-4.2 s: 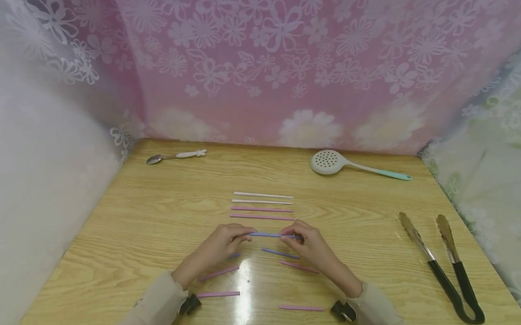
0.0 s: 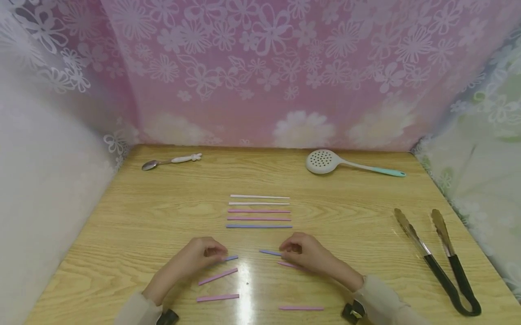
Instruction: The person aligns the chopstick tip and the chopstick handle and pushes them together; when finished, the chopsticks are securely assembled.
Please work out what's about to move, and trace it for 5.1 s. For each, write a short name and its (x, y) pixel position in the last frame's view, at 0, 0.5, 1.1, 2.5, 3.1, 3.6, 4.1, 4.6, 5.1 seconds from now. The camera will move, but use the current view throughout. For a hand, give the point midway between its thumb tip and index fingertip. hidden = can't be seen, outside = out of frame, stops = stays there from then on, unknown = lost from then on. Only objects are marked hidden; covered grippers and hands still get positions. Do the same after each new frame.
blue chopstick handle: (225, 259) (224, 260) (238, 248) (247, 245) (249, 245) (248, 242) (244, 238) stops
blue chopstick tip: (277, 254) (278, 254) (274, 248) (279, 243) (281, 245) (280, 243) (278, 239) (276, 236) (276, 234)
left hand: (231, 255) (232, 260) (245, 249) (259, 247) (260, 248) (255, 244) (241, 240) (240, 236) (240, 235)
right hand: (286, 253) (287, 255) (283, 250) (281, 246) (283, 248) (286, 244) (287, 241) (284, 237) (284, 235)

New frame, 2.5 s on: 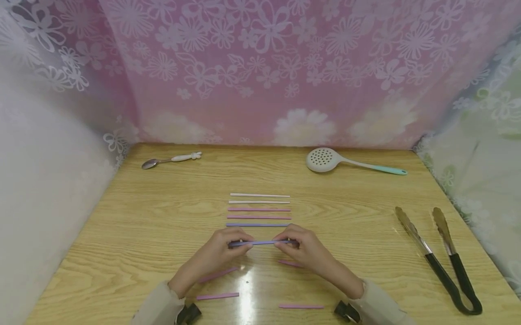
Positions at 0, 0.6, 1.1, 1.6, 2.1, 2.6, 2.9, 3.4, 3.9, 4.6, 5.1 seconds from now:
blue chopstick handle: (246, 244) (248, 244) (247, 241) (243, 237) stops
pink chopstick handle: (220, 274) (220, 274) (220, 274) (220, 274) (220, 274) (220, 274) (220, 274) (220, 274) (220, 274) (223, 273) (236, 264)
left hand: (258, 246) (260, 247) (255, 243) (241, 238) (240, 234) (239, 234) (240, 234) (237, 232) (233, 254) (238, 273) (248, 263)
right hand: (281, 245) (282, 246) (285, 243) (287, 239) (284, 235) (284, 233) (284, 233) (288, 231) (297, 257) (300, 267) (290, 263)

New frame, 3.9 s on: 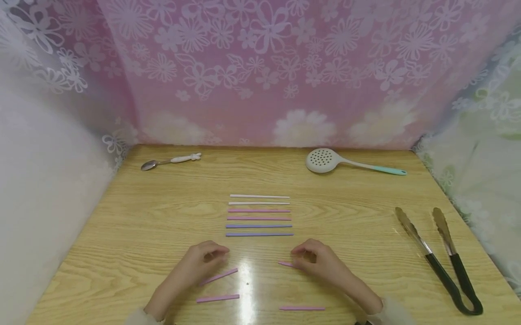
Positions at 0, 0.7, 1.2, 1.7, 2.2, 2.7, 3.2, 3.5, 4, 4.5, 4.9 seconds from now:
pink chopstick handle: (219, 276) (223, 275) (236, 266) (240, 266) (245, 264) (248, 262) (249, 261) (246, 254) (241, 246) stops
pink chopstick tip: (291, 265) (298, 268) (287, 264) (275, 265) (277, 263) (276, 262) (278, 260) (280, 253) (277, 246) stops
left hand: (233, 256) (238, 275) (249, 265) (255, 265) (256, 265) (256, 263) (258, 261) (250, 253) (241, 245) stops
right hand: (297, 258) (301, 268) (290, 264) (285, 266) (282, 264) (279, 264) (280, 260) (285, 255) (285, 246) stops

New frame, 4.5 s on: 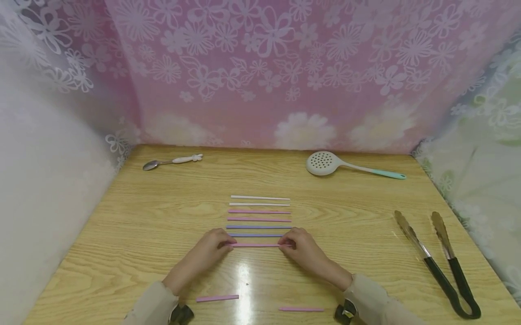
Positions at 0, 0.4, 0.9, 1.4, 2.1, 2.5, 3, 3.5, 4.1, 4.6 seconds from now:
pink chopstick handle: (217, 298) (217, 298) (217, 298) (217, 298) (225, 294) (239, 269) (244, 263) (247, 265) (252, 255) (253, 253)
pink chopstick tip: (301, 310) (301, 310) (301, 310) (301, 310) (294, 304) (283, 274) (277, 266) (279, 265) (283, 253) (282, 252)
left hand: (241, 246) (240, 245) (233, 256) (235, 284) (241, 295) (253, 270) (258, 266) (260, 266) (263, 257) (265, 255)
right hand: (285, 246) (284, 246) (286, 263) (291, 296) (292, 305) (281, 275) (278, 267) (279, 267) (281, 256) (282, 253)

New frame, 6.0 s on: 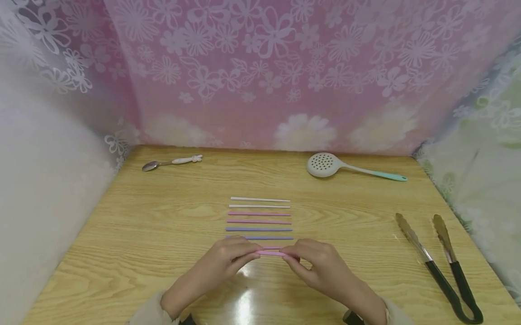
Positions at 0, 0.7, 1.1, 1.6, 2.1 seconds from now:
pink chopstick handle: (255, 254) (256, 255) (253, 255) (246, 255) (243, 258)
left hand: (266, 253) (267, 254) (259, 254) (247, 253) (244, 257)

